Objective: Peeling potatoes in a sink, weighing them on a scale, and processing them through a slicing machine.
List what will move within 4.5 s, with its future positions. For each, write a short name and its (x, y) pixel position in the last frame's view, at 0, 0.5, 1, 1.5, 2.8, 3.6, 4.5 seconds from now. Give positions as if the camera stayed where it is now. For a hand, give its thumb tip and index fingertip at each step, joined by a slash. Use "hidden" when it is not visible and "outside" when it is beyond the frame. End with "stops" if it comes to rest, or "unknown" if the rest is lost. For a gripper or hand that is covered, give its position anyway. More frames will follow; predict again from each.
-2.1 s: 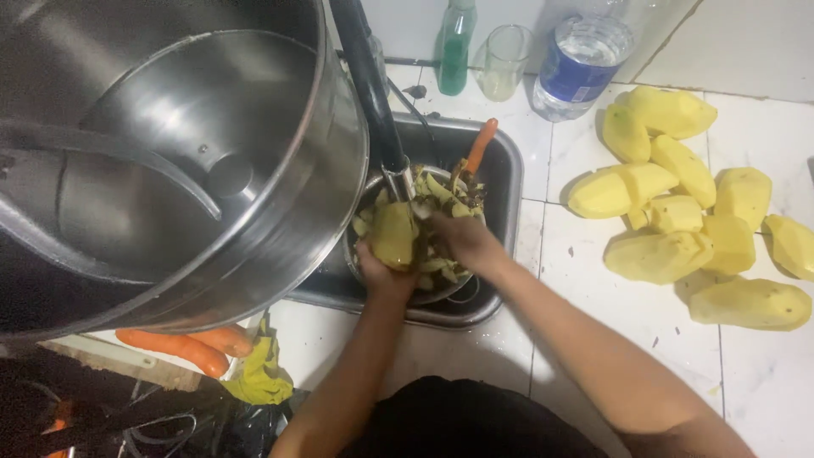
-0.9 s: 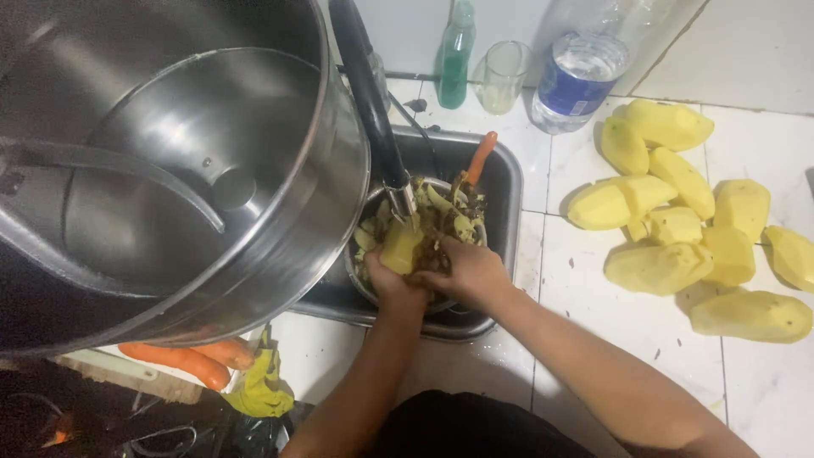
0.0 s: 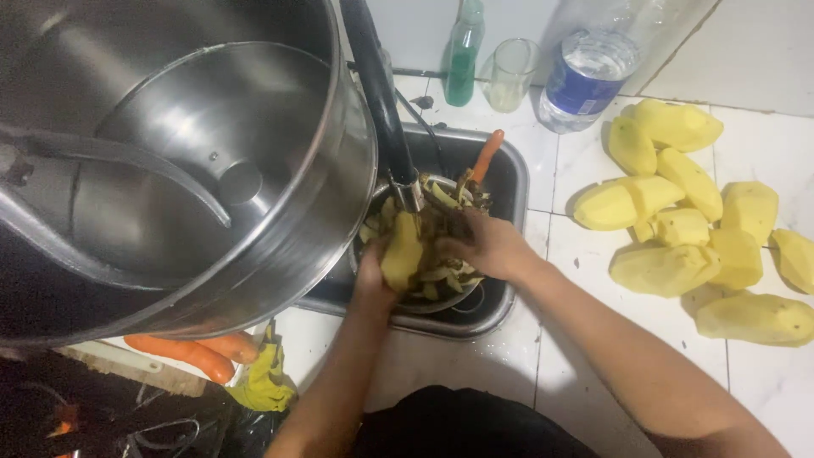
large chunky peeled potato: (402, 252) (414, 257) (415, 256) (421, 262) (429, 272) (424, 259) (415, 242)
black-handled paring knife: (440, 207) (444, 214) (427, 258) (451, 224) (437, 234) (434, 238) (432, 247)
left hand: (381, 237)/(406, 225) (405, 235)/(431, 229) (395, 237)/(420, 230) (402, 244)/(415, 235) (409, 236)/(436, 248) (406, 235)/(431, 236) (398, 228)/(422, 219)
right hand: (442, 246)/(457, 221) (444, 271)/(466, 226) (439, 264)/(464, 269) (439, 262)/(461, 249) (448, 277)/(460, 270) (442, 265)/(455, 238) (426, 284)/(453, 252)

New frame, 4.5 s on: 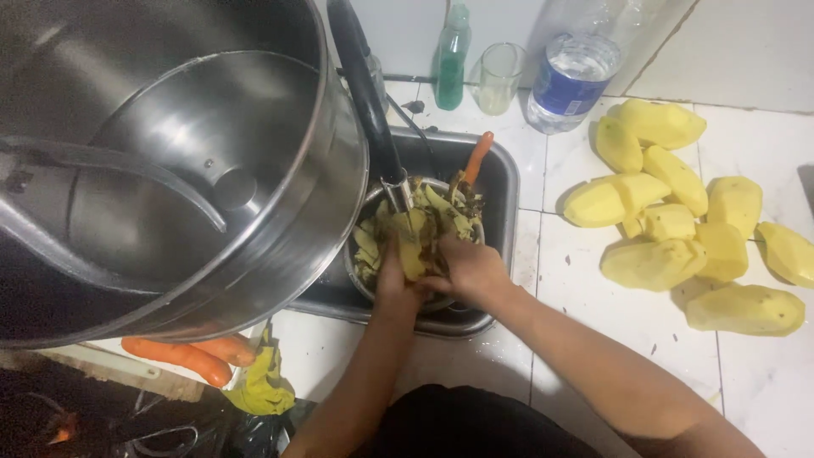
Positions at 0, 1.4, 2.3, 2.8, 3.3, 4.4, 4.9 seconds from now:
black-handled paring knife: (426, 248) (423, 259) (430, 246) (445, 220) (431, 243) (433, 267) (437, 239)
right hand: (421, 285)/(447, 253) (428, 271)/(436, 276) (417, 256)/(441, 254) (447, 235)/(443, 250) (426, 256)/(433, 242) (426, 282)/(451, 276) (414, 274)/(444, 231)

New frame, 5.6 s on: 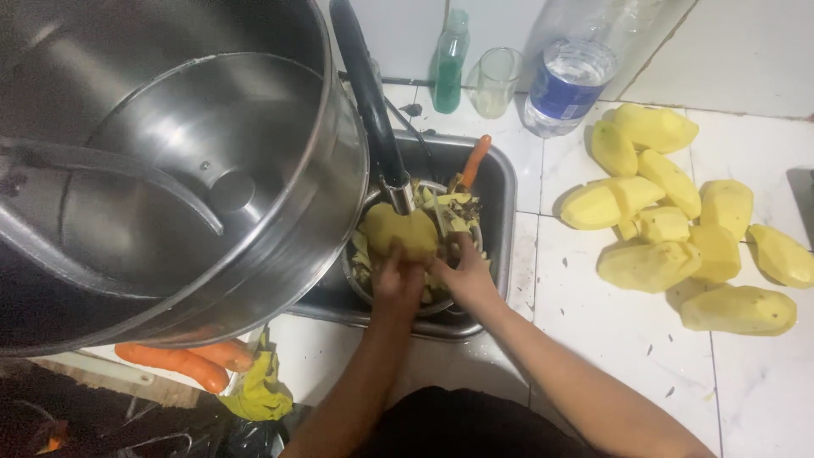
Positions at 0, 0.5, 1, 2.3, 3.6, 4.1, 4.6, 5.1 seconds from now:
large chunky peeled potato: (399, 233) (423, 250) (413, 257) (701, 115) (730, 151) stops
black-handled paring knife: (443, 232) (457, 231) (451, 227) (575, 279) stops
steel colander: (412, 249) (412, 249) (412, 249) (412, 249) (417, 253) (415, 248) (418, 246) (429, 233)
heap of potato peels: (426, 235) (426, 235) (426, 235) (426, 235) (426, 235) (408, 232) (412, 230) (425, 220)
left hand: (391, 239)/(390, 222) (392, 244)/(413, 231) (410, 248)/(410, 241) (401, 284)/(408, 270) (397, 289)/(403, 278) (361, 260)/(356, 250) (451, 274)/(446, 260) (407, 253)/(410, 242)
right hand: (433, 256)/(445, 237) (439, 230)/(437, 240) (451, 243)/(456, 245) (661, 141)/(728, 105) (411, 232)/(416, 234) (461, 206)/(465, 194) (458, 314)/(468, 304) (434, 285)/(444, 262)

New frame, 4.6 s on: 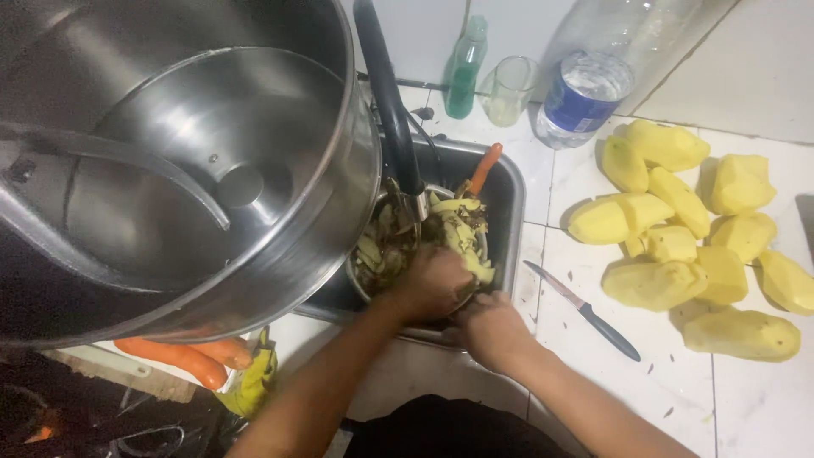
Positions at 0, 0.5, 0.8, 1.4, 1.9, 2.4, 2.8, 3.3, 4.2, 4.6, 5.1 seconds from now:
steel colander: (417, 254) (428, 242) (450, 244) (468, 252) (460, 256) (460, 219) (462, 180) (448, 265) (473, 234) (441, 256) (454, 242)
heap of potato peels: (420, 242) (433, 230) (400, 231) (405, 264) (414, 274) (407, 282) stops
left hand: (448, 285)/(444, 271) (405, 260)/(407, 249) (405, 282)/(395, 255) (439, 312)/(443, 304) (395, 291)/(386, 255) (371, 315)/(347, 280) (377, 313)/(362, 284) (375, 287)/(374, 264) (408, 291)/(381, 254) (490, 258)/(474, 220) (442, 260)/(428, 215)
right hand: (455, 327)/(464, 317) (434, 297)/(445, 274) (439, 190)/(442, 180) (515, 203)/(539, 174) (547, 189)/(534, 178) (535, 167)/(521, 160) (518, 196)/(507, 154) (552, 240)/(531, 245) (511, 250)/(529, 262) (535, 246)/(513, 253) (523, 242)/(526, 257)

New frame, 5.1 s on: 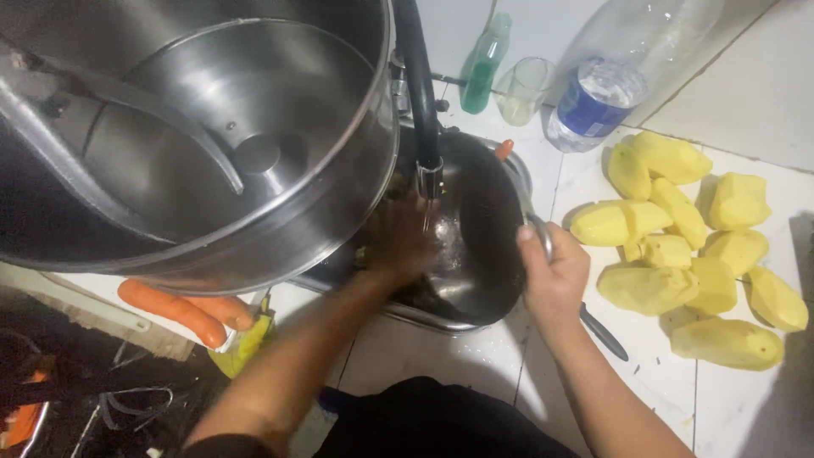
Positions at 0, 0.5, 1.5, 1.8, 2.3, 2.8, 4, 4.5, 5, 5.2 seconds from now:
steel colander: (458, 229) (472, 249) (472, 249) (470, 241) (503, 201) (543, 188) (503, 214) (496, 246) (464, 258) (463, 270)
left hand: (444, 248)/(435, 203) (441, 274)/(437, 225) (394, 255)/(394, 211) (391, 234)/(392, 193) (430, 249)/(422, 223) (407, 280)/(402, 255) (454, 273)/(445, 265) (437, 291)/(427, 280) (392, 299)/(398, 286) (384, 300)/(389, 282)
right hand: (526, 232)/(527, 248) (558, 222)/(542, 233) (565, 264)/(548, 266) (546, 285)/(538, 281) (579, 264)/(591, 249) (618, 266)/(634, 253) (393, 139)/(381, 124) (387, 102)/(392, 102) (682, 327)/(699, 324) (630, 380)/(665, 366)

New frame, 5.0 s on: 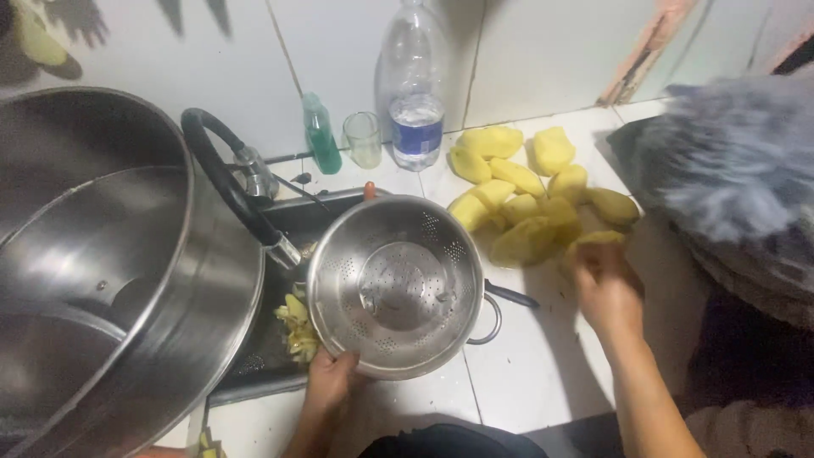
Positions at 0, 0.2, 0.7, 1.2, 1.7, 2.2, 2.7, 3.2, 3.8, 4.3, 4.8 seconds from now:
steel colander: (396, 286) (397, 298) (402, 322) (402, 341) (412, 275) (441, 226) (445, 232) (437, 231) (467, 223) stops
rounded peeled potato half: (468, 211) (468, 211) (468, 211) (468, 211) (491, 207) (513, 203) (536, 199) (580, 168) (616, 289) (465, 359) (498, 316)
long peeled potato: (595, 247) (611, 260) stops
left hand: (353, 351)/(355, 337) (346, 355)/(345, 337) (346, 376)/(341, 356) (336, 391)/(331, 369) (352, 318)/(346, 301) (378, 261)/(369, 250) (373, 264)/(366, 255) (365, 268)/(357, 267) (386, 302)/(352, 280) (470, 375)/(449, 335) (497, 347)/(474, 298)
right hand: (571, 260)/(583, 251) (553, 320)/(573, 296) (572, 253)/(580, 242) (482, 265)/(486, 254) (478, 230)/(464, 203) (492, 204)/(487, 178) (519, 222)/(514, 190) (564, 187)/(566, 160) (585, 314)/(574, 273) (545, 337)/(532, 297) (620, 336)/(617, 329)

